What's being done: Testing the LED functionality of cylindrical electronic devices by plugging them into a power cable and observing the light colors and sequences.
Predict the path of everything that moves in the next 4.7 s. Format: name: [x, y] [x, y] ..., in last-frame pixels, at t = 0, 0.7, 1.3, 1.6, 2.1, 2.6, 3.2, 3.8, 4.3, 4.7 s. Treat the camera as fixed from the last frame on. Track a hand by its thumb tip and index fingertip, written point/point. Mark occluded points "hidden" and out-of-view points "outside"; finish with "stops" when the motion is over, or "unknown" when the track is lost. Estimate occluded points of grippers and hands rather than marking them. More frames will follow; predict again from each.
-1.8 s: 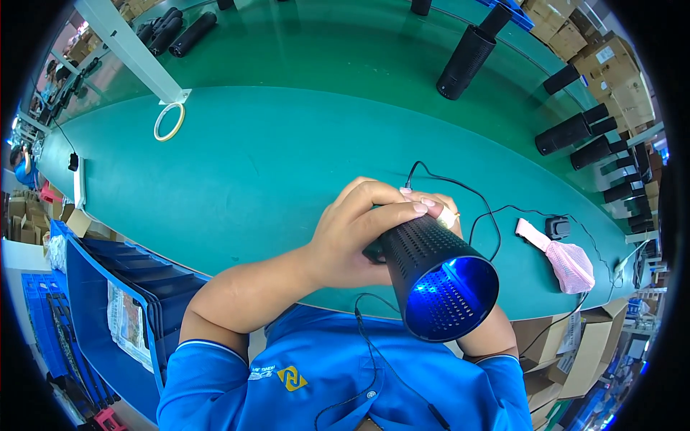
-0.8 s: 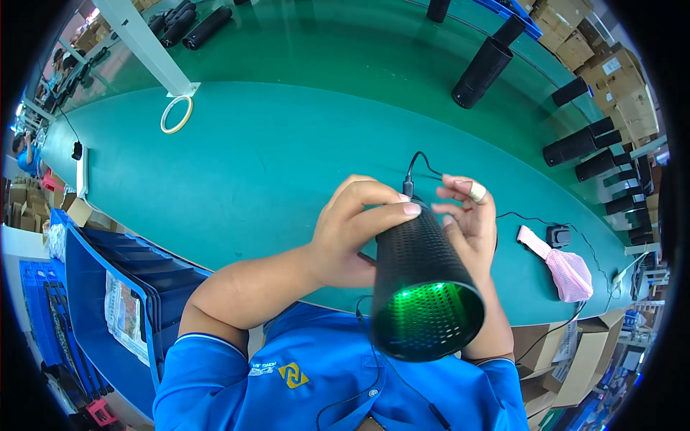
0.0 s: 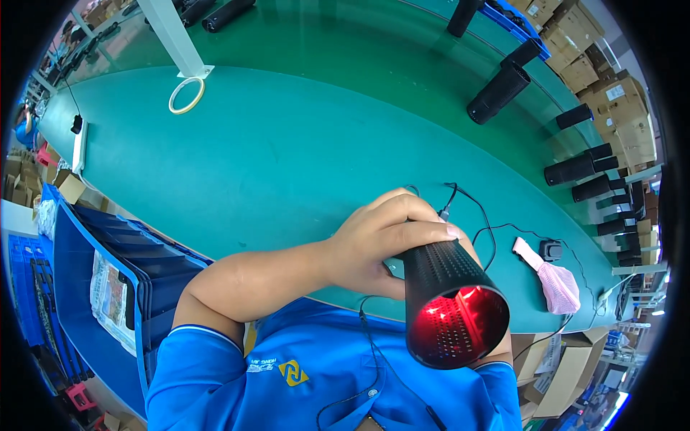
black perforated cylindrical LED device: [450, 296] [447, 298] [446, 232] [376, 149] [374, 143] [363, 135] [433, 41] [448, 68] stops
black perforated cylindrical LED device: [227, 14] [227, 14] [227, 14] [227, 14] [227, 14] [227, 14] [227, 14] [227, 14] outside [380, 67]
black power cable with plug: [479, 205] [474, 202] [480, 204] [483, 205] [502, 222] [500, 230] [468, 226] [478, 197] [478, 197] [490, 219]
left hand: [429, 269]/[449, 239] [422, 274]/[448, 237] [412, 249]/[408, 160] [395, 201]/[380, 139] [371, 174]/[380, 135] [348, 153]/[361, 112] [440, 67]/[417, 34] [272, 15]/outside [249, 28]/[248, 23] [343, 121]/[379, 104]
right hand: [421, 241]/[414, 224] [412, 233]/[412, 213] [439, 220]/[437, 207] [431, 212]/[434, 196] [436, 224]/[438, 217] [454, 222]/[450, 220] [490, 210]/[475, 201] [469, 234]/[453, 236] [456, 234]/[444, 242] [453, 222]/[436, 223]

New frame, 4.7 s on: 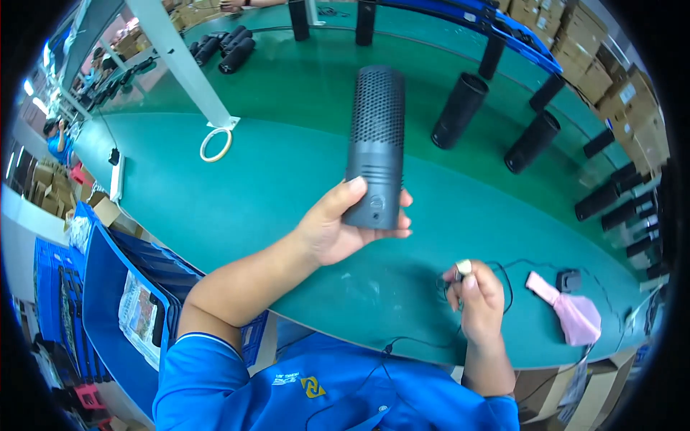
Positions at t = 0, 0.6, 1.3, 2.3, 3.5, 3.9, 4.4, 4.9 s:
black perforated cylindrical LED device: [375, 148] [391, 205] [390, 199] [391, 195] [398, 196] [408, 200] [426, 287] [425, 302]
black power cable with plug: [502, 270] [505, 264] [500, 262] [496, 263] [491, 263] [488, 260] [474, 237] [471, 236]
left hand: [356, 188]/[393, 164] [407, 282]/[413, 200] [403, 277]/[414, 225] [401, 269]/[408, 210] [391, 243]/[401, 190] [406, 261]/[406, 199] [404, 286]/[420, 234] [407, 276]/[420, 251]
right hand: [465, 275]/[449, 276] [441, 275]/[438, 279] [437, 275]/[435, 270] [427, 271]/[437, 244] [437, 256]/[438, 236] [411, 272]/[434, 220] [400, 275]/[428, 233] [396, 282]/[423, 241]

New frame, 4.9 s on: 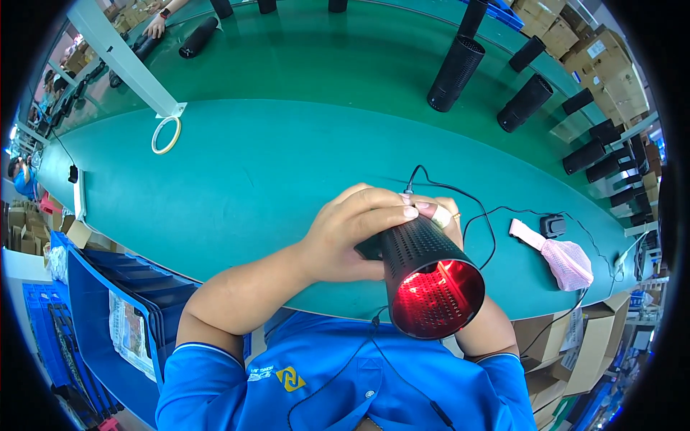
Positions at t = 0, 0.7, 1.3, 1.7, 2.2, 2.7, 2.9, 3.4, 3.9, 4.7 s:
black perforated cylindrical LED device: [428, 275] [426, 278] [421, 278] [417, 264] [401, 293] [438, 287] [429, 296] [419, 293] [413, 290] [295, 147]
black power cable with plug: [464, 193] [463, 192] [460, 189] [458, 189] [456, 190] [439, 188] [440, 188] [440, 184] [434, 183] [446, 219]
left hand: [399, 246]/[412, 216] [396, 259]/[415, 217] [393, 260]/[411, 218] [392, 256]/[399, 206] [392, 270]/[405, 223] [392, 270]/[406, 226] [390, 272]/[400, 231] [383, 273]/[394, 230] [374, 267]/[382, 219] [328, 206]/[331, 146]
right hand: [386, 253]/[411, 205] [386, 247]/[411, 207] [386, 242]/[408, 203] [393, 230]/[413, 193] [406, 231]/[390, 220] [392, 238]/[383, 212] [387, 242]/[380, 216] [379, 237]/[376, 218] [379, 225]/[370, 222] [462, 195]/[462, 186]

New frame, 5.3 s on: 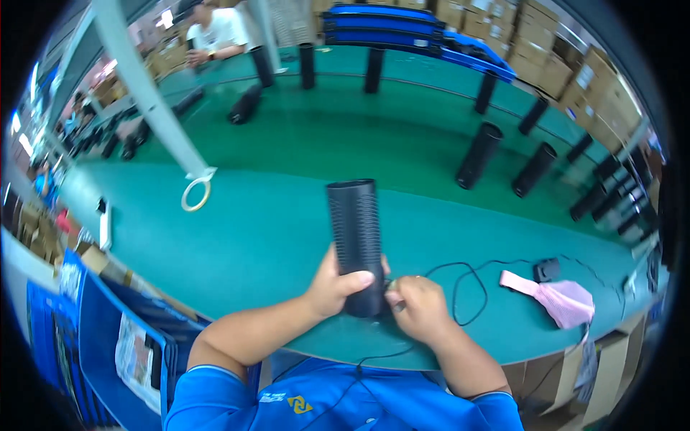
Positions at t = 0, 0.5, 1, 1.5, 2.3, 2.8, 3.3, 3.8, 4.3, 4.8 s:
black perforated cylindrical LED device: [357, 247] [396, 114] [435, 135] stops
black perforated cylindrical LED device: [245, 105] [245, 105] [245, 105] [257, 92] [341, 209] [346, 230] [334, 239] [350, 226] [344, 225] [351, 224]
black power cable with plug: [464, 264] [496, 283] [441, 256] [449, 241] [459, 261] [462, 264] [456, 267] stops
left hand: [369, 280]/[374, 236] [403, 135]/[390, 113] [363, 108]/[345, 91] [256, 106]/[242, 108] [342, 243]/[368, 205] [362, 279]/[366, 216] [370, 289]/[359, 220] [361, 261]/[367, 232] stops
right hand: [392, 300]/[393, 293] [449, 249]/[441, 250] [477, 251]/[461, 254] [458, 265]/[443, 263] [406, 273]/[400, 284] [393, 286]/[395, 295] [388, 292]/[389, 294] [397, 280]/[401, 247] [387, 286]/[390, 278] [387, 283]/[392, 283]

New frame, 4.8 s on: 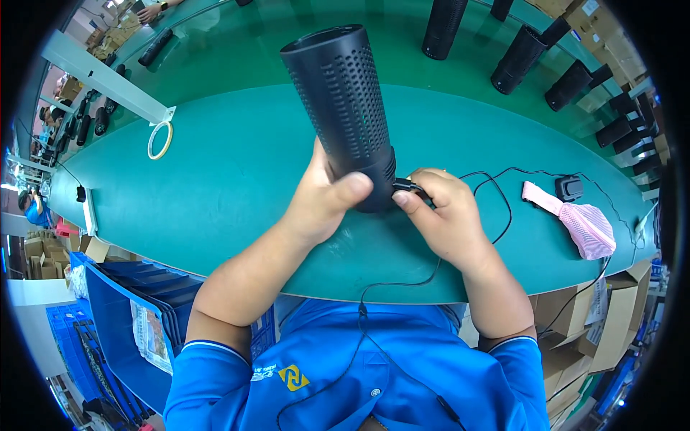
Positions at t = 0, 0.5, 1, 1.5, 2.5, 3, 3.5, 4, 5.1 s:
black perforated cylindrical LED device: [345, 116] [354, 113] [416, 178] [413, 241] [413, 266] [414, 255] [412, 257] [413, 257] [402, 247]
black power cable with plug: [487, 175] [492, 177] [495, 182] [460, 149] stops
left hand: [371, 179]/[372, 130] [390, 183]/[365, 117] [394, 223]/[384, 154] [394, 217]/[399, 169] [395, 219]/[401, 186] stops
right hand: [405, 201]/[411, 201] [408, 193]/[413, 140] [390, 218]/[398, 157] [387, 217]/[402, 166] [388, 215]/[400, 175] [383, 217]/[399, 172] [382, 217]/[398, 172] [382, 217]/[398, 172] [388, 197]/[404, 148]

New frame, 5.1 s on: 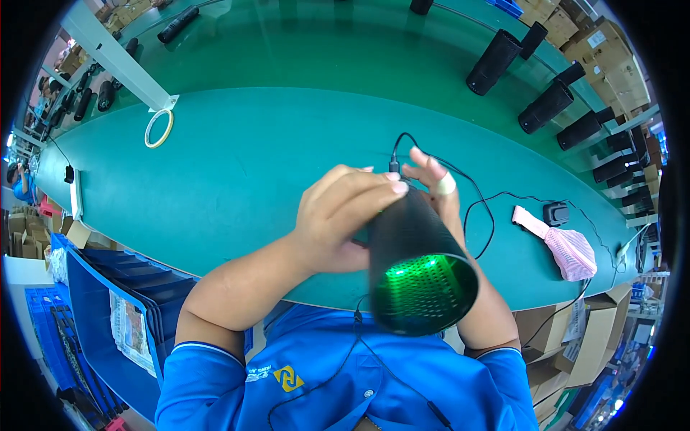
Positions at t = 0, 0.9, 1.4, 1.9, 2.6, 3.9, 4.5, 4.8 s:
black perforated cylindrical LED device: [417, 261] [436, 271] [450, 279] [445, 280] [400, 264] [348, 13] [365, 30] [365, 30]
black power cable with plug: [467, 177] [452, 177] [448, 179] [454, 175] [481, 184] [444, 188] [429, 194] [439, 197]
left hand: [393, 226]/[402, 188] [403, 244]/[419, 201] [407, 252]/[422, 212] [404, 254]/[421, 214] [382, 255]/[394, 193] [364, 35]/[332, 11] [196, 88]/[186, 76] [110, 125]/[101, 126]
right hand: [395, 213]/[416, 168] [411, 213]/[399, 193] [406, 214]/[393, 197] [401, 204]/[385, 198] [416, 208]/[416, 184] [487, 165]/[476, 160] [448, 168]/[442, 168] [448, 173]/[446, 175]

